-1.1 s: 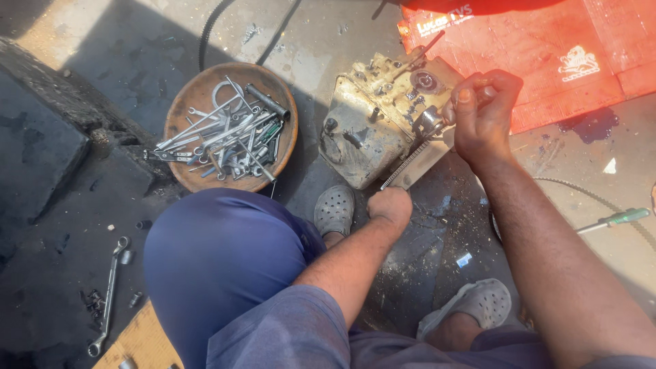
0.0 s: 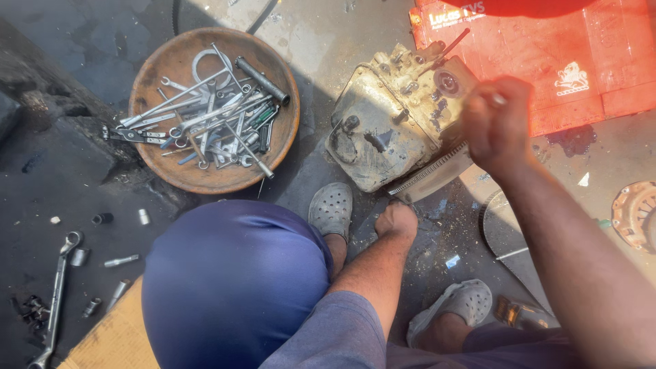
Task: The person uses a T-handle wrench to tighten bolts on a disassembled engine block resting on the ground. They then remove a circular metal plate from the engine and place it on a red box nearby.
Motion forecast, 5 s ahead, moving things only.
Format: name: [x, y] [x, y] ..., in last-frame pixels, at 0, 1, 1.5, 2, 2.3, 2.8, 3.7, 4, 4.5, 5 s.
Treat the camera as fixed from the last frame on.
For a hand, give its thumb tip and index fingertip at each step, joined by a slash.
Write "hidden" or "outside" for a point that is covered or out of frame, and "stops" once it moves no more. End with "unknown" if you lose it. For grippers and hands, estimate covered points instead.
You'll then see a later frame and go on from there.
metal T-handle wrench: [490, 106] [576, 165] [640, 108] [569, 138] [569, 164] [516, 138] [465, 232] hidden hidden hidden
round toothed metal flywheel: [435, 174] [435, 174] [416, 168] [421, 182] [425, 183] [424, 184] [440, 177] [437, 175] [433, 175] [442, 189]
small green-handled screwdriver: hidden hidden hidden hidden hidden hidden hidden [428, 259] [405, 247] [382, 235]
left hand: [404, 210]/[398, 214] [419, 206]/[396, 211] [402, 210]/[380, 216] [418, 209]/[395, 218] [415, 212]/[395, 220] [415, 212]/[393, 218] [410, 212]/[391, 217] [406, 212]/[387, 218] [401, 212]/[383, 223] [410, 231]/[392, 241]
right hand: [472, 103]/[487, 91] [589, 112]/[616, 108] [638, 99]/outside [565, 133]/[585, 123] [570, 150]/[588, 142] [508, 131]/[525, 124] [511, 191]/[528, 187] [441, 219]/[449, 210] [458, 158]/[456, 145] [473, 170]/[465, 158]

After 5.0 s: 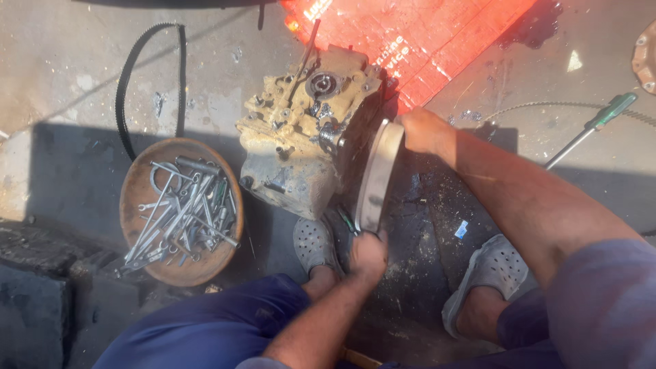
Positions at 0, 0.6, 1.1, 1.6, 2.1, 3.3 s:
round toothed metal flywheel: [378, 176] [437, 170] [446, 20] [430, 35] stops
left hand: [378, 227]/[372, 242] [412, 213]/[406, 228] [438, 86]/[449, 104] [481, 119]/[480, 131] [496, 222]/[487, 207] [240, 174]/[235, 166]
right hand: [405, 138]/[394, 129] [473, 133]/[477, 126] [469, 18]/[473, 14] [530, 145]/[524, 126] [628, 286]/[619, 244] outside

